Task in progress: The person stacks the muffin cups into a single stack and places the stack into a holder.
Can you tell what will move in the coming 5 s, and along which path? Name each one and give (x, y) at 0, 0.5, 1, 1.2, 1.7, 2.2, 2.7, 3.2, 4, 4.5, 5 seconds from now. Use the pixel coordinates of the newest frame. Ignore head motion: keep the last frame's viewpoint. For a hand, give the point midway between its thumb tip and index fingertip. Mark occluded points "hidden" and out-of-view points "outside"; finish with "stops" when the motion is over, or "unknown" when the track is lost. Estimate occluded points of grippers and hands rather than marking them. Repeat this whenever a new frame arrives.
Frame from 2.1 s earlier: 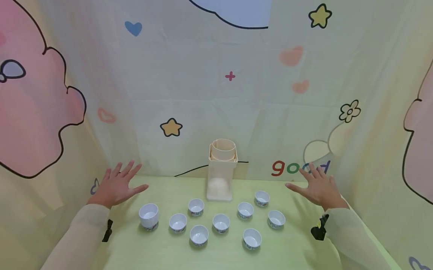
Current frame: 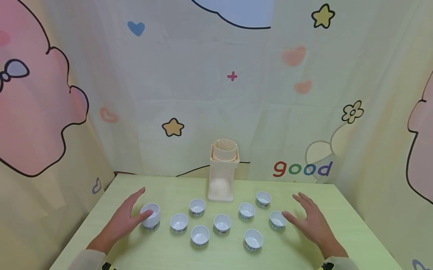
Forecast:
white patterned muffin cup: (277, 221) (277, 221) (277, 221) (277, 221) (277, 221) (278, 220) (278, 220) (278, 220) (277, 219) (272, 217) (267, 214)
left hand: (156, 195) (156, 198) (158, 203) stops
right hand: (285, 199) (282, 205) (279, 210) (278, 211) (275, 212) (275, 212) (275, 212) (274, 212) (273, 212) (269, 209) (264, 205)

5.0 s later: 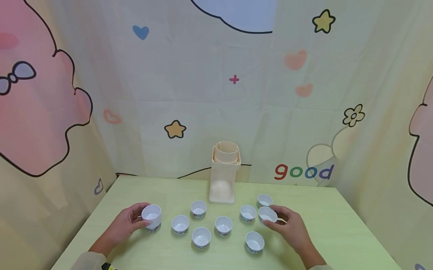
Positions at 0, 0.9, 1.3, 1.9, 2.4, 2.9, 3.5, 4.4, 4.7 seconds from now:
white patterned muffin cup: (268, 216) (246, 213) (235, 213) (222, 212) (208, 216) (193, 218) (182, 217) (166, 206) (162, 206)
right hand: (265, 208) (244, 205) (235, 205) (223, 205) (211, 208) (196, 210) (186, 209) (171, 200) (167, 199)

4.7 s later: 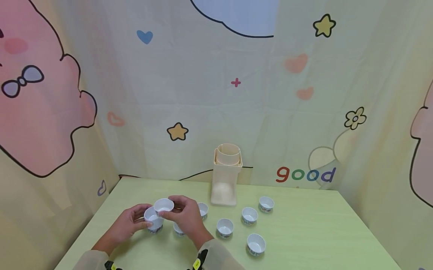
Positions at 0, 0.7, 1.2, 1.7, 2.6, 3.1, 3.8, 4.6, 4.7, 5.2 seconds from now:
white patterned muffin cup: (164, 207) (156, 208) (154, 209) (154, 211) (153, 214) stops
right hand: (169, 201) (162, 201) (160, 202) (160, 205) (161, 207) (162, 207) (177, 210) (211, 215) (216, 216) (235, 222)

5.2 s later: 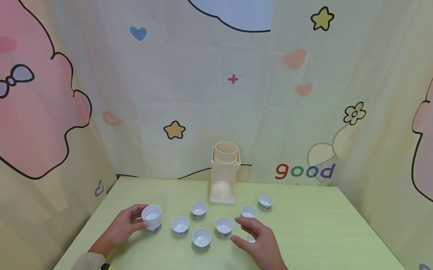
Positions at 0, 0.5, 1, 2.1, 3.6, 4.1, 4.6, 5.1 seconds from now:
white patterned muffin cup: (252, 239) (252, 239) (252, 239) (256, 242) (253, 240) (247, 237) (240, 235) (231, 232)
right hand: (233, 221) (246, 224) (254, 226) (252, 232) (250, 231) (245, 228) (238, 225) (231, 223)

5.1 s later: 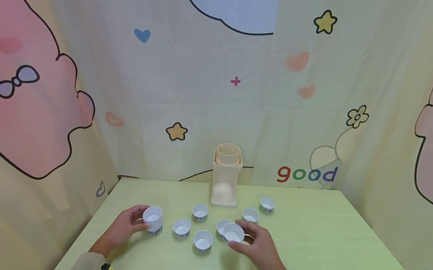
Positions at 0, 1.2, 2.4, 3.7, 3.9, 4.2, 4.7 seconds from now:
white patterned muffin cup: (233, 234) (218, 226) (195, 218) (169, 215) (167, 214) (161, 212) (156, 210)
right hand: (233, 225) (218, 217) (197, 210) (173, 207) (172, 206) (167, 204) (161, 203)

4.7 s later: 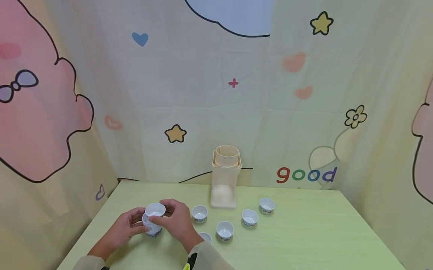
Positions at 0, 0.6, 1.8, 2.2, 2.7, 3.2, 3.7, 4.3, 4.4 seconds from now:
right hand: (161, 205) (159, 203) (158, 209) (159, 210) (160, 210) (170, 207) (196, 201) (227, 199) (232, 199)

